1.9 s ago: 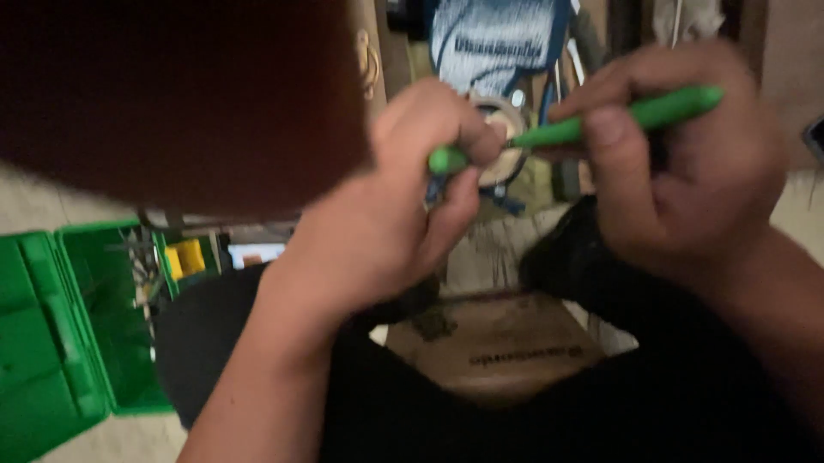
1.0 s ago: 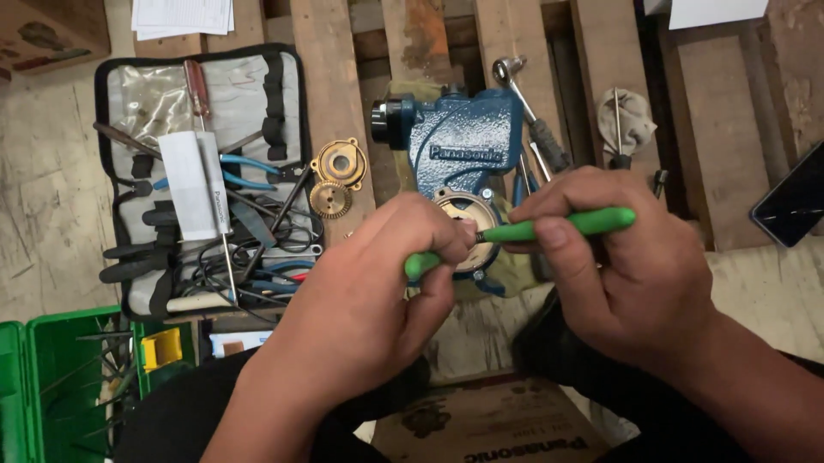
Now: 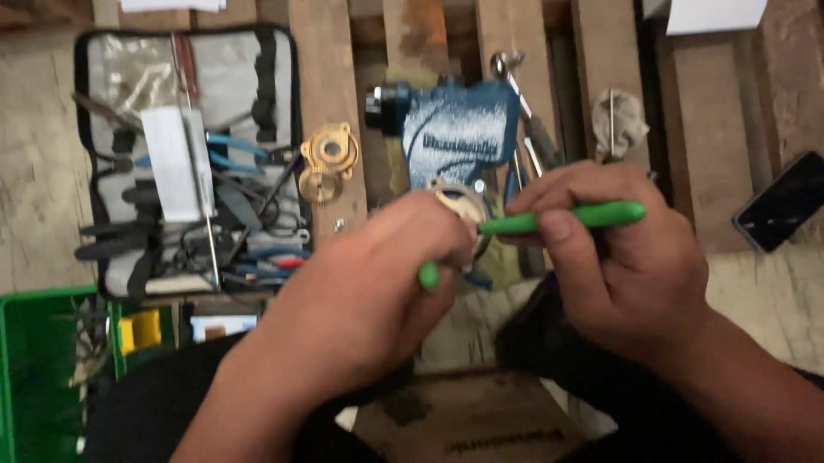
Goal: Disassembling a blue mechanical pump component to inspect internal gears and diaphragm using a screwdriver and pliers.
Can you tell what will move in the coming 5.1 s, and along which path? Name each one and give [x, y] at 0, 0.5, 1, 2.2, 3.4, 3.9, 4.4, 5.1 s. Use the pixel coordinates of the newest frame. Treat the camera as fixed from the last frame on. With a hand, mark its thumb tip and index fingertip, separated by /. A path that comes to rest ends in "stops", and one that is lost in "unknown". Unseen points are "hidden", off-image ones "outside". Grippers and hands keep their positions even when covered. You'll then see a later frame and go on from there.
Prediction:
green-handled circlip pliers: [482, 228] [476, 224] [471, 230] [476, 239] [486, 239] [491, 177] [465, 129] [482, 122]
left hand: [444, 286]/[458, 256] [434, 267]/[451, 233] [427, 253]/[435, 223] [434, 266]/[441, 244] [444, 271]/[455, 244] [447, 206]/[452, 172] [425, 149]/[433, 105] [406, 158]/[422, 91]
right hand: [550, 214]/[553, 200] [545, 238]/[557, 216] [530, 248]/[542, 229] [540, 233]/[559, 218] [558, 234]/[573, 212] [584, 151]/[610, 131] [537, 93]/[555, 77] [574, 75]/[592, 59]

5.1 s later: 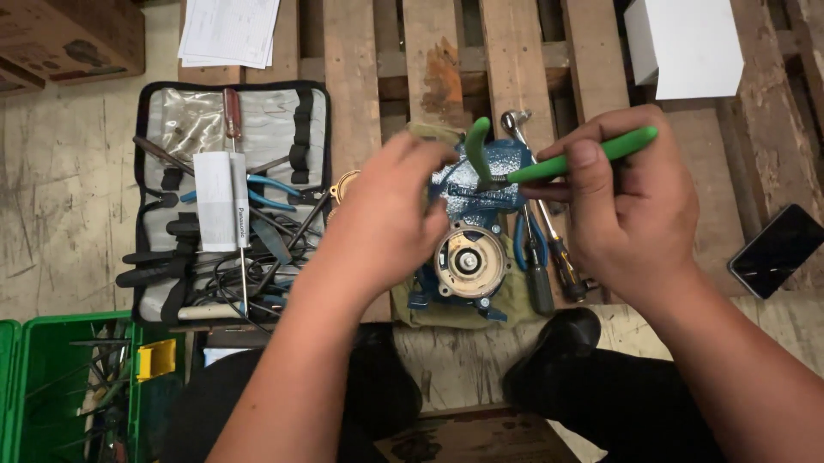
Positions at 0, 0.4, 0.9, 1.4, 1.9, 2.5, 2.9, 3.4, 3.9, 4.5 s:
green-handled circlip pliers: [502, 180] [506, 179] [595, 203] [652, 209] [593, 250] [567, 190] [650, 190] [571, 237] [559, 223] [571, 219]
left hand: [435, 206]/[452, 154] [462, 202]/[471, 181] [462, 200]/[463, 189] [460, 179]/[463, 170] [469, 196]/[469, 178] [441, 183]/[462, 135] [428, 182]/[447, 138] [435, 196]/[464, 155] [387, 202]/[411, 157] [343, 181]/[353, 141]
right hand: [575, 150]/[588, 139] [601, 142]/[611, 131] [678, 123]/[665, 115] [723, 124]/[704, 147] [611, 199]/[606, 219] [615, 152]/[603, 161] [705, 173]/[689, 178] [587, 183]/[578, 198] [557, 180]/[567, 191] [578, 190]/[580, 188]

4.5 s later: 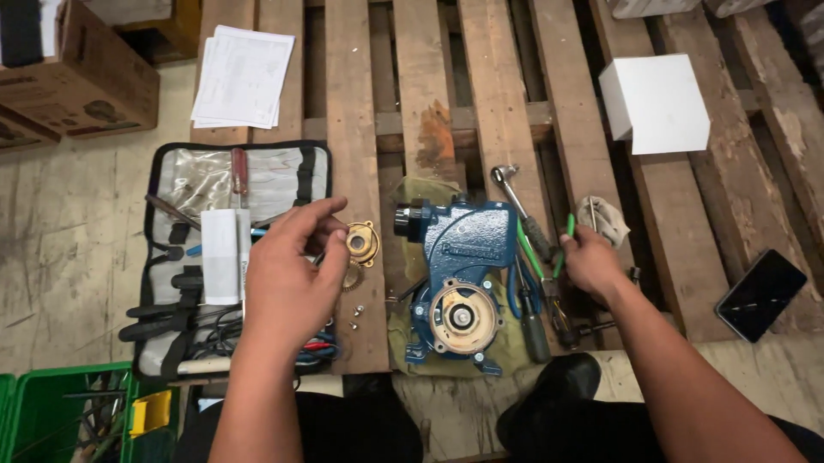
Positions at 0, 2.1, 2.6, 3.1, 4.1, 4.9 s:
small silver washer: [461, 316] [461, 316] [404, 274] hidden hidden [406, 278]
left hand: [339, 240]/[348, 207] [419, 268]/[413, 245] [427, 276]/[418, 266] [425, 277]/[418, 273] [402, 281]/[404, 254] [414, 284]/[422, 258]

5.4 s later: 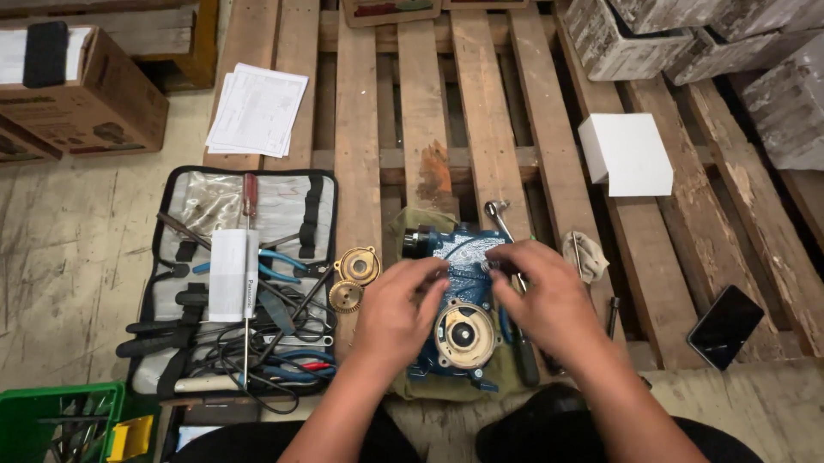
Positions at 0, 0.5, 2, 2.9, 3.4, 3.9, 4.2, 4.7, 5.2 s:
dark green-handled screwdriver: [525, 354] [525, 354] [525, 354] [525, 354] [525, 354] [526, 354] [526, 355] [526, 355] [545, 338]
small spring seal ring: [472, 297] [480, 262] [469, 264] stops
left hand: [446, 286]/[451, 269] [462, 268]/[466, 256] [384, 254]/[393, 244] [332, 240]/[335, 228] [343, 244]/[345, 230] [345, 246]/[348, 233] [344, 247]/[350, 234] stops
right hand: [494, 277]/[489, 257] [485, 273]/[482, 248] [604, 328]/[608, 325] [511, 368]/[539, 374] [504, 366]/[530, 332] [498, 351]/[524, 320] [494, 350]/[512, 289] [488, 339]/[511, 309] [501, 330]/[516, 300]

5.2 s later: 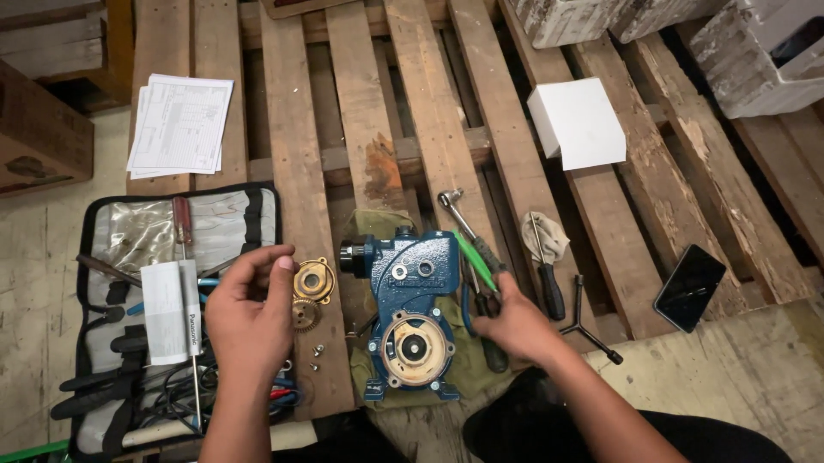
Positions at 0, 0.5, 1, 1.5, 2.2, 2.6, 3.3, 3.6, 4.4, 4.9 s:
green-handled circlip pliers: [489, 280] [584, 259] [294, 344] [254, 347] [269, 341] [263, 344] [271, 335] [269, 329] [253, 340] [253, 340]
dark green-handled screwdriver: [491, 337] [566, 315] [279, 392] [266, 375] [257, 362] [239, 349] [233, 348] [237, 336] [234, 342] [211, 370]
gray-handled flat tool: [226, 338] [226, 338] [226, 338] [226, 338] [226, 338] [226, 338] [241, 349] [244, 346] [617, 284] [564, 284]
left hand: [286, 266]/[292, 252] [380, 305]/[385, 291] [273, 319]/[297, 302] [245, 348]/[237, 348] [231, 349]/[226, 333] [259, 355]/[237, 343] [242, 372]/[219, 344] [233, 366]/[219, 342] [245, 365]/[207, 359] [321, 339]/[305, 327]
right hand: [474, 326]/[487, 293] [579, 307]/[579, 277] [320, 378]/[309, 345] [267, 380]/[260, 348] [293, 387]/[291, 345] [288, 375]/[287, 345] [286, 369]/[272, 356] [274, 371]/[272, 366] [612, 295]/[613, 286] [572, 313]/[574, 286]

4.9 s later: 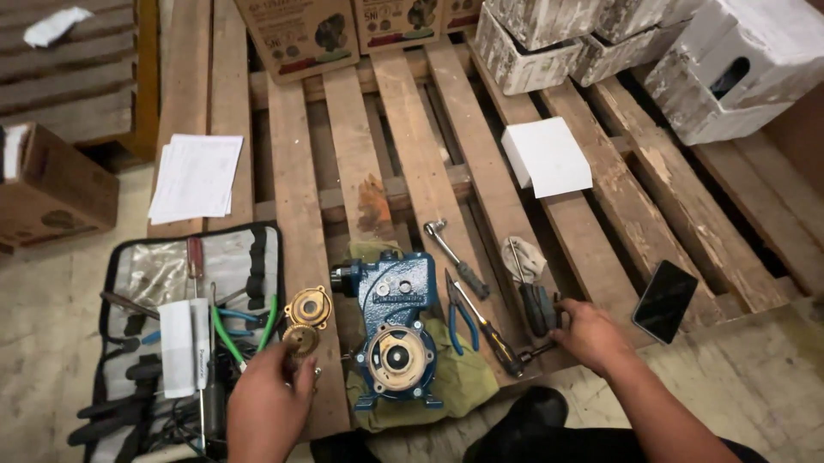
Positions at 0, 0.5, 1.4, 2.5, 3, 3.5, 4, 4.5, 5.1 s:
blue-handled long-nose pliers: [458, 311] [458, 311] [437, 329] [429, 379] [410, 372] [401, 370] [403, 364] [410, 371] [381, 371]
gray-handled flat tool: [546, 306] [525, 309] [525, 309] [525, 309] [525, 309] [525, 309] [525, 309] [525, 309] hidden
left hand: [310, 367]/[295, 355] [345, 362]/[343, 342] [342, 362]/[353, 333] [351, 369]/[360, 335] [351, 373]/[361, 343] [366, 379]/[374, 348] [366, 381]/[376, 350] stops
right hand: [558, 335]/[559, 308] [467, 347]/[476, 329] [448, 339]/[462, 329] [481, 422]/[499, 405] [462, 403]/[487, 394] [465, 409]/[481, 397] [465, 397]/[485, 383] [479, 427]/[489, 401] [442, 406]/[462, 395]

